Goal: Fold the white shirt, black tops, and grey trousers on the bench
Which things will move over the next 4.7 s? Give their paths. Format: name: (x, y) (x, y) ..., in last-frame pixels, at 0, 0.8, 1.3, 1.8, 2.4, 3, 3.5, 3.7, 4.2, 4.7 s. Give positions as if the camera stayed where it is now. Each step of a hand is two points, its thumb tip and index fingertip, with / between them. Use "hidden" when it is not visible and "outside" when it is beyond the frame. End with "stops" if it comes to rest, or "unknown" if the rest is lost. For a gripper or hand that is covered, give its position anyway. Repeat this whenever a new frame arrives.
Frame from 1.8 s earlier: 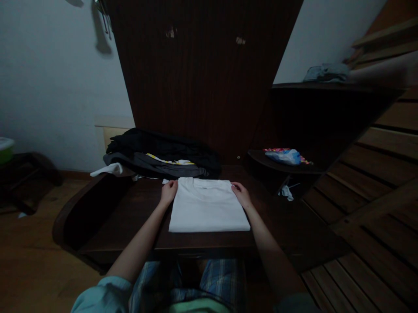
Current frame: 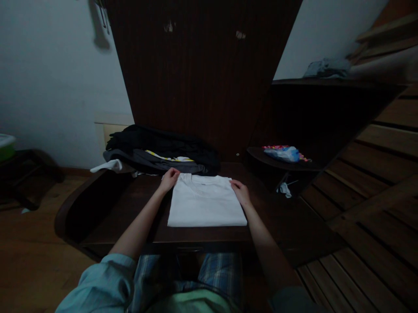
white T-shirt: (206, 200) (207, 207) (207, 208) (206, 207) (206, 207) (204, 208) (226, 204) (243, 197) (248, 188) (240, 174)
left hand: (179, 173)/(178, 175) (182, 180)/(180, 183) (185, 182)/(183, 184) (184, 181)/(182, 183) (183, 181)/(181, 179) (167, 181)/(166, 183) (170, 182)/(170, 184) (171, 183)/(171, 183) (172, 185)/(172, 185) (173, 186)/(173, 186)
right hand: (232, 184)/(229, 182) (231, 186)/(230, 185) (226, 181)/(226, 182) (225, 183)/(224, 183) (228, 182)/(228, 182) (172, 244)/(172, 216) (190, 225)/(191, 206) (212, 216)/(211, 201) (229, 198)/(227, 190) (225, 179)/(224, 174)

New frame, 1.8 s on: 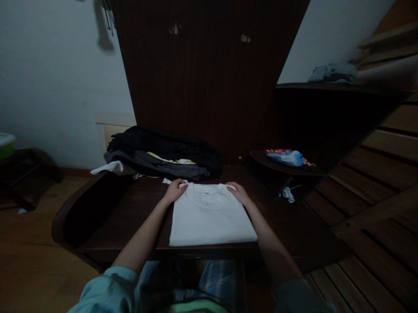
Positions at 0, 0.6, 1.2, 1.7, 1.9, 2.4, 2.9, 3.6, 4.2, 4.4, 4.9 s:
white T-shirt: (210, 213) (210, 213) (210, 215) (232, 210) (249, 203) (254, 193) (244, 178) stops
plain black top: (165, 144) (165, 144) (165, 144) (165, 144) (165, 144) (165, 144) (165, 144) (165, 144) (167, 145) (171, 162) (193, 203)
left hand: (186, 184)/(184, 187) (185, 184)/(183, 182) (169, 184)/(168, 187) (172, 185)/(171, 187) (173, 186)/(172, 186) (174, 188)/(174, 188) (175, 190)/(175, 190) (175, 189)/(177, 190) (172, 186)/(174, 185) (164, 181)/(166, 179) (155, 181)/(144, 177)
right hand: (228, 187)/(227, 187) (230, 186)/(231, 186) (174, 251)/(174, 221) (192, 231)/(193, 211) (215, 222)/(214, 205) (232, 203)/(229, 194) (227, 183)/(227, 178) (210, 169)/(203, 170) (201, 174)/(195, 173) (196, 199)/(191, 200) (252, 229)/(253, 233)

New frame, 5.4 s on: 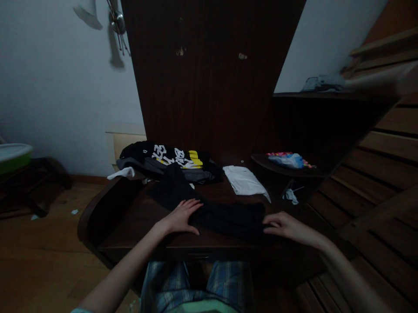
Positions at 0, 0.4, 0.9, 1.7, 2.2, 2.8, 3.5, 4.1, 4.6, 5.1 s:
plain black top: (209, 213) (216, 214) (202, 212) (199, 208) (196, 212) (203, 215) (197, 221) (196, 223) (214, 254) (219, 240)
left hand: (198, 230)/(204, 204) (179, 199)/(183, 198) (220, 223)/(218, 207) (187, 183)/(184, 181) (177, 191)/(180, 179) (190, 184)/(186, 188) (203, 198)/(205, 195) (204, 193)/(212, 182) (209, 208)/(216, 209) unknown
right hand: (262, 231)/(264, 232) (264, 190)/(264, 190) (246, 194)/(243, 190) (245, 209)/(248, 208) (246, 202)/(248, 194) (239, 191)/(243, 198) (216, 206)/(215, 212) (221, 213)/(219, 213) (226, 232)/(222, 227) (246, 195)/(246, 193)

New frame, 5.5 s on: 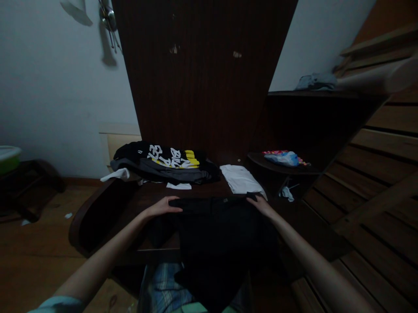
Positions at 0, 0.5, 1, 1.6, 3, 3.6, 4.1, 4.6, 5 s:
plain black top: (219, 243) (218, 247) (220, 240) (201, 236) (205, 230) (200, 232) (205, 232) (202, 231) (202, 233)
left hand: (181, 211)/(184, 202) (171, 217)/(180, 204) (177, 204)/(180, 204) (170, 194)/(163, 193) (183, 201)/(179, 191) (186, 201)/(180, 192) (158, 197)/(154, 191) (136, 190)/(133, 194) (136, 189)/(135, 190)
right hand: (245, 199)/(245, 200) (256, 211)/(252, 206) (258, 188)/(255, 188) (232, 192)/(229, 193) (271, 189)/(266, 188) (205, 193)/(203, 189) (192, 206)/(192, 195) (194, 205)/(193, 195) (180, 217)/(178, 203)

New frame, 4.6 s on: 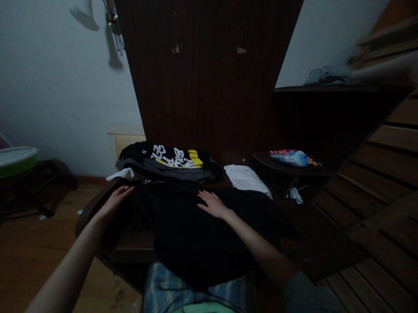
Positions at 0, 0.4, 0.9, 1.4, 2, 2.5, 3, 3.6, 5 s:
plain black top: (205, 232) (205, 234) (207, 235) (204, 234) (208, 235) (213, 213) (213, 225) (215, 231) (215, 229)
left hand: (139, 190)/(136, 193) (140, 188)/(139, 190) (155, 199)/(152, 195) (168, 195)/(168, 195) (161, 193)/(160, 198) (159, 156)/(158, 154) (176, 181)/(172, 177) (192, 205)/(193, 198) (159, 190)/(158, 188)
right hand: (197, 206)/(196, 195) (183, 217)/(181, 203) (188, 217)/(185, 204) (240, 197)/(237, 191) (259, 200)/(259, 203) (263, 154)/(263, 154) unknown

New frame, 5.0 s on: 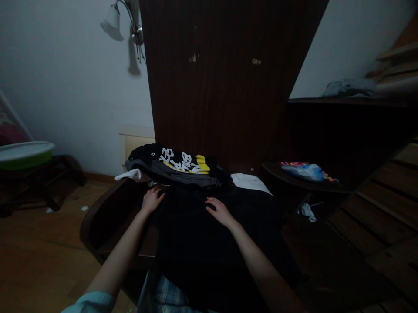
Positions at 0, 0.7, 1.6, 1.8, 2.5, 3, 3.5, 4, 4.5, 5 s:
plain black top: (219, 242) (218, 242) (223, 245) (226, 245) (231, 246) (229, 248) (221, 251) (221, 250) (224, 251) (226, 249)
left hand: (164, 193)/(163, 191) (163, 195)/(162, 193) (153, 190)/(151, 197) (157, 193)/(156, 196) (182, 209)/(188, 199) (174, 230)/(178, 226) (159, 239)/(164, 232) (161, 236)/(164, 232) (159, 238)/(164, 234) (166, 244)/(178, 233)

